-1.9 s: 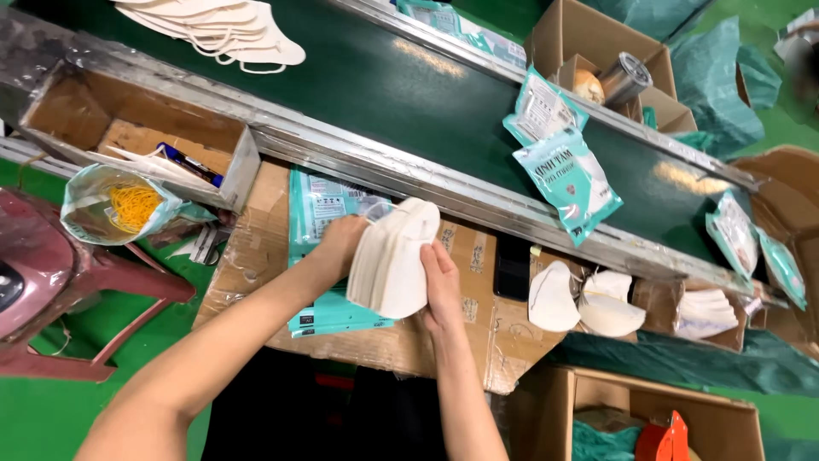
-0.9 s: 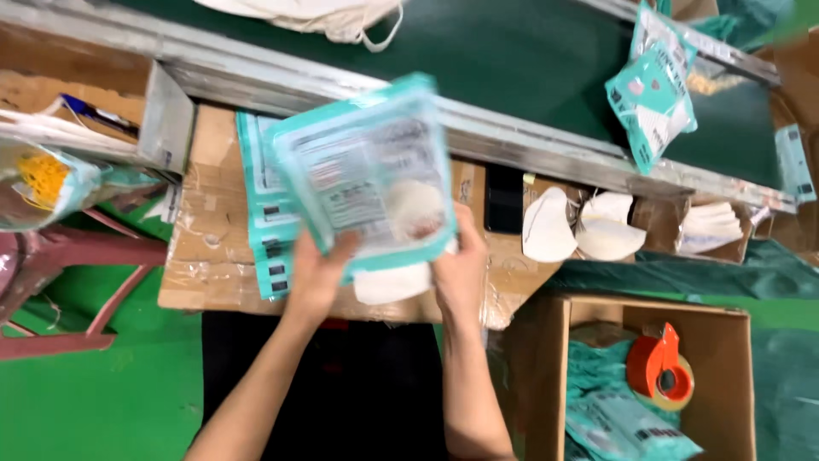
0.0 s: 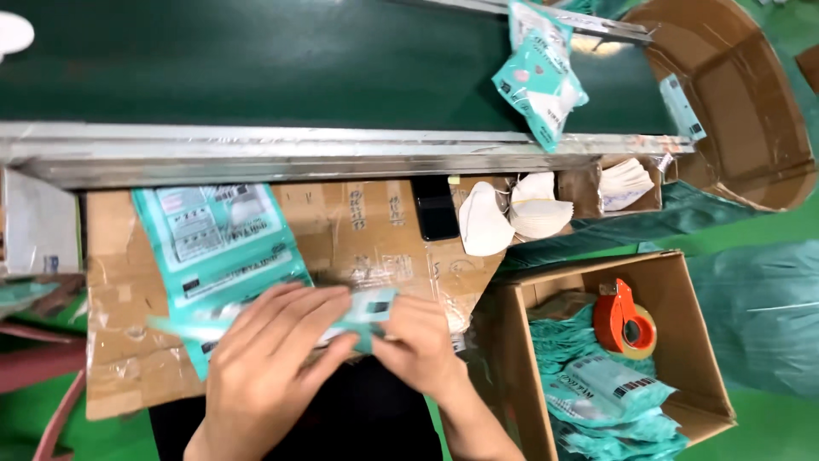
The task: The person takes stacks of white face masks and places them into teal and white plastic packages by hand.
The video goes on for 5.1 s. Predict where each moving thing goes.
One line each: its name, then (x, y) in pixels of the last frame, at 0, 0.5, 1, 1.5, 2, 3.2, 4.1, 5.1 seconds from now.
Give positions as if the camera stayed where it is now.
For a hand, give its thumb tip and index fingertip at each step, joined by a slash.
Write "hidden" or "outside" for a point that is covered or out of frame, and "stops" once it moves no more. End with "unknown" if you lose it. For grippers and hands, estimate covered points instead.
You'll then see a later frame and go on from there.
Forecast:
teal and white mask package: (301, 320) (369, 338) (359, 352) (422, 34) (558, 67) stops
filled teal and white mask package: (540, 92) (540, 92) (540, 92) (540, 92) (627, 48) (552, 133) (552, 133) hidden
stack of empty teal packages: (220, 256) (220, 256) (220, 256) (220, 256) (220, 256) (209, 287) (235, 275) (235, 275)
stack of white face masks: hidden outside outside outside outside outside (115, 27) (423, 265)
left hand: (342, 323)/(330, 290) (302, 329)/(296, 324) (340, 342)/(335, 333) (295, 327)/(240, 276) (318, 333)/(285, 283) (141, 271)/(107, 249) (177, 77)/(144, 5) (418, 296)/(376, 219)
right hand: (372, 325)/(373, 307) (427, 272)/(425, 269) (395, 312)/(401, 314) (423, 98)/(465, 28) (635, 90)/(642, 53) (243, 224)/(240, 215) (335, 223)/(314, 210) (411, 285)/(442, 222)

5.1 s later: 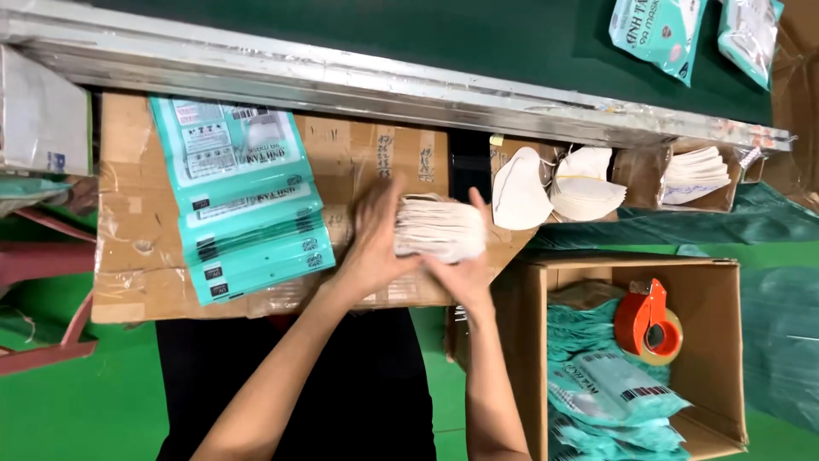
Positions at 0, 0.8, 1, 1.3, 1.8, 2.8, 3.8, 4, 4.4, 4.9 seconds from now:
stack of white face masks: (439, 229) (450, 201) (395, 189) (325, 198) (353, 226) (403, 161) hidden hidden hidden hidden
teal and white mask package: (228, 151) (230, 157) (232, 142) (243, 140) (293, 180) (356, 175) (378, 291) (379, 293) (500, 169) (549, 22)
left hand: (425, 263)/(395, 172) (268, 202)/(263, 193) (248, 189)/(255, 187) (274, 192)/(273, 171) (304, 279)/(304, 262) (399, 304)/(407, 299) (310, 287)/(305, 275) (296, 282)/(291, 279) (267, 252)/(232, 199) (164, 202)/(145, 178)
right hand: (419, 251)/(467, 188) (464, 211)/(457, 190) (417, 189)/(404, 163) (337, 185)/(339, 160) (339, 233)/(350, 213) (398, 238)/(397, 213) (432, 250)/(434, 246) (409, 264)/(419, 259) (490, 196)/(517, 197) (334, 149)/(335, 128)

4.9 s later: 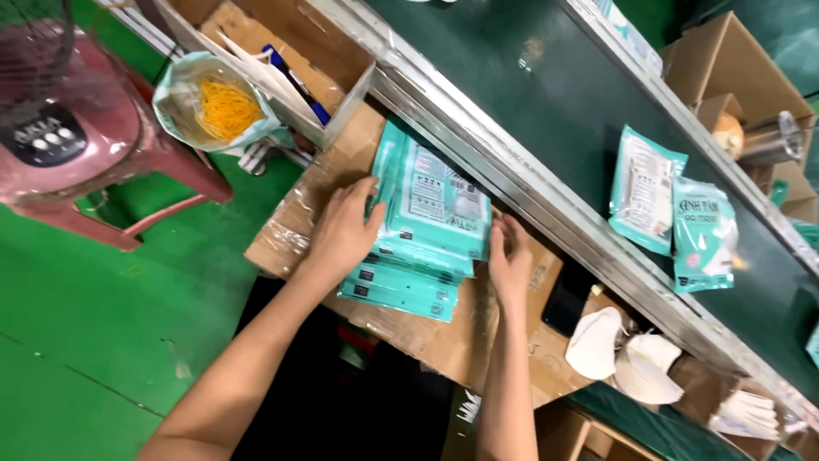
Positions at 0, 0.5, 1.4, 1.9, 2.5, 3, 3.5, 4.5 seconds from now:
stack of empty teal packages: (420, 224) (408, 221) (391, 278) (328, 347) (301, 366) (384, 258) (412, 236) (414, 233)
left hand: (381, 204)/(374, 180) (353, 189)/(350, 173) (349, 267)/(364, 258) (272, 363)/(288, 336) (250, 392)/(266, 362) (347, 250)/(354, 232) (396, 217)/(386, 185) (484, 182)/(496, 105)
right hand: (497, 229)/(503, 215) (467, 237)/(471, 219) (430, 279)/(423, 273) (389, 237)/(407, 230) (207, 103)/(185, 83) (518, 219)/(513, 216) (501, 268)/(499, 256) (525, 255)/(504, 233)

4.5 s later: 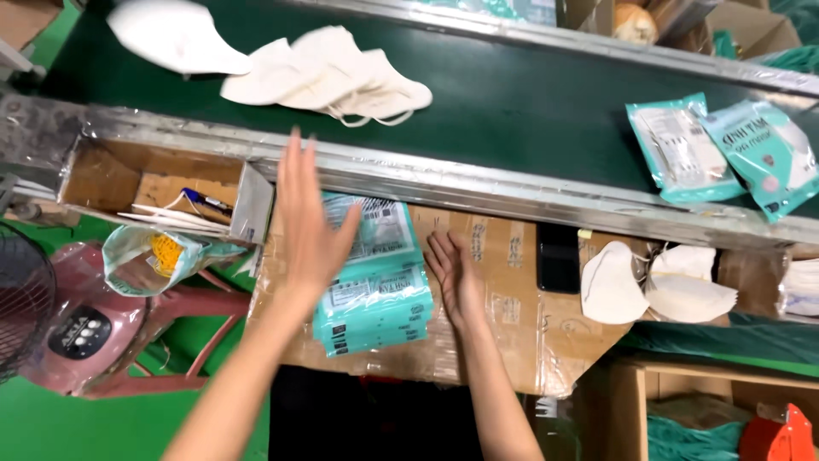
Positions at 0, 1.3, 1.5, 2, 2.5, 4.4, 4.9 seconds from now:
stack of white face masks: (326, 77) (524, 291) (521, 304) (508, 290) (403, 284) hidden hidden
teal and white mask package: hidden (366, 221) (366, 221) (357, 231) (361, 231) (401, 391) (378, 396)
left hand: (356, 205)/(307, 143) (509, 332)/(497, 258) (495, 313)/(494, 268) (371, 272)/(368, 263) (376, 276)/(380, 264) (363, 439)/(358, 413) (355, 423)/(346, 423)
right hand: (465, 241)/(445, 228) (498, 325)/(545, 269) (500, 330)/(540, 278) (533, 288)/(523, 275) (432, 261)/(440, 236) unknown

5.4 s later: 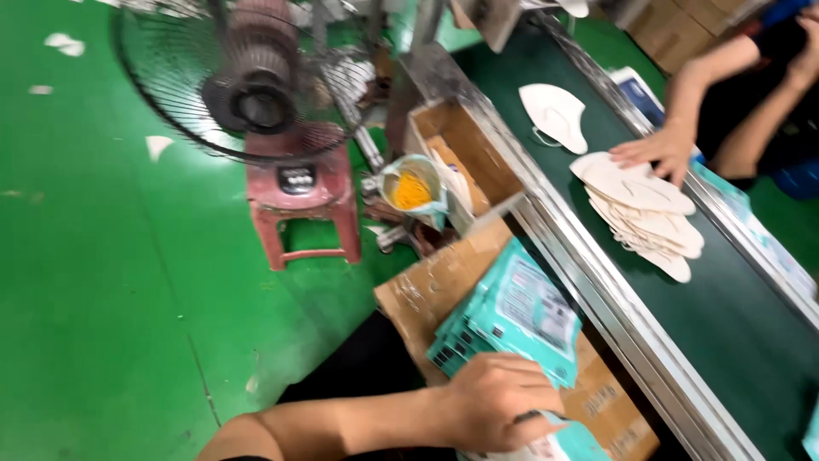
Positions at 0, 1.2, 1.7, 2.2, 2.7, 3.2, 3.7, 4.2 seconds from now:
stack of empty teal packages: (509, 318) (509, 318) (509, 318) (520, 336) (501, 337) (501, 343) (504, 331) (502, 327)
teal and white mask package: (550, 444) (520, 421) outside (746, 417) outside stops
left hand: (556, 428)/(546, 418) (555, 362)/(556, 357) (544, 402)/(540, 394) (498, 309)/(493, 278) (506, 292)/(494, 270) (492, 300)/(484, 272) (488, 305)/(479, 276) (484, 309)/(479, 277)
right hand: outside/(610, 460) (616, 447)/(631, 427) (554, 448)/(561, 448) outside/(684, 449) (551, 356)/(560, 356) (577, 354)/(574, 344) (566, 348)/(561, 332) (556, 357)/(556, 338)

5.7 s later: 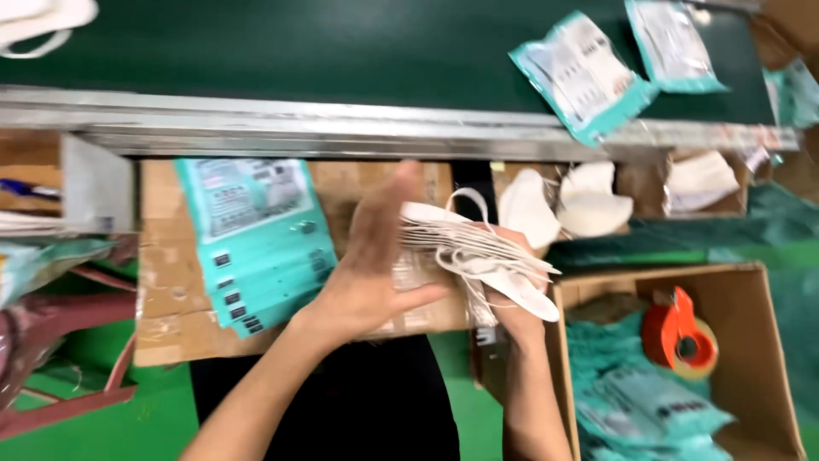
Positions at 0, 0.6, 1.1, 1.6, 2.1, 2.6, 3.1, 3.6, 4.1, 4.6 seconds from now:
stack of white face masks: (476, 254) (436, 252) (427, 260) (417, 267) (421, 270) (414, 261) (414, 259) (414, 260) (427, 253) (442, 273)
left hand: (442, 289)/(416, 188) (418, 276)/(404, 233) (423, 275)/(413, 249) (415, 285)/(412, 260) (375, 256)/(388, 257) (359, 248)/(373, 250) (354, 251)/(369, 253) (362, 253)/(376, 251) (399, 282)/(419, 247) (419, 291)/(408, 236)
right hand: (463, 262)/(481, 227) (430, 274)/(487, 211) (462, 274)/(487, 233) (450, 264)/(445, 272) (517, 267)/(498, 249) (527, 269)/(508, 249) (515, 268)/(495, 250) (502, 264)/(480, 247) (453, 276)/(479, 231) (425, 297)/(461, 234)

